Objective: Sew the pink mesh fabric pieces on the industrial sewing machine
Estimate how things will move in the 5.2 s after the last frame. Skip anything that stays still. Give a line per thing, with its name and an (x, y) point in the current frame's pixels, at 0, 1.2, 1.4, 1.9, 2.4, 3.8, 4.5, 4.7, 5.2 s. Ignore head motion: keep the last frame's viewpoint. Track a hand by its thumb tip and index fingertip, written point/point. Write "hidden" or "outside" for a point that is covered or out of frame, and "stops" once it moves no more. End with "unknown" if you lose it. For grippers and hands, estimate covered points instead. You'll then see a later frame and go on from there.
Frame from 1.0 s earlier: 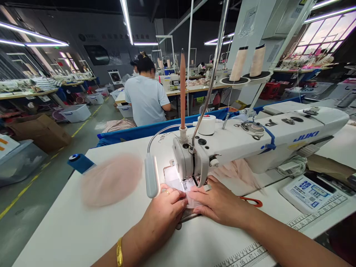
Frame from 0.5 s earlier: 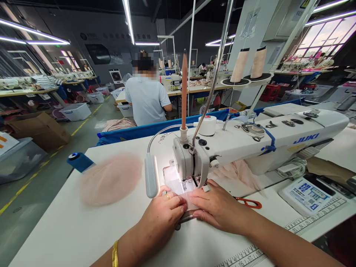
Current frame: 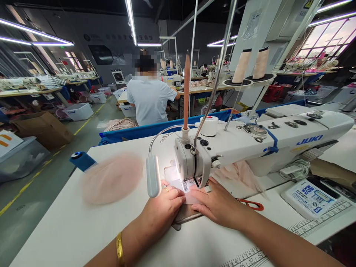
sheer pink mesh fabric piece: (188, 202) (192, 212) (191, 208) (192, 208) (192, 208) (189, 205) (186, 206) (181, 233) (180, 218)
left hand: (180, 199)/(186, 203) (183, 215)/(185, 216) (177, 203)/(182, 210) (181, 206)/(188, 212) (186, 210)/(189, 215) (179, 196)/(186, 202) (176, 197)/(176, 181) (169, 214)/(168, 220) (163, 195)/(163, 203)
right hand: (192, 205)/(193, 198) (198, 208)/(191, 205) (203, 204)/(199, 208) (203, 204)/(195, 205) (201, 204)/(194, 207) (203, 196)/(190, 191) (202, 195)/(190, 193) (190, 222)/(174, 217) (200, 260)/outside

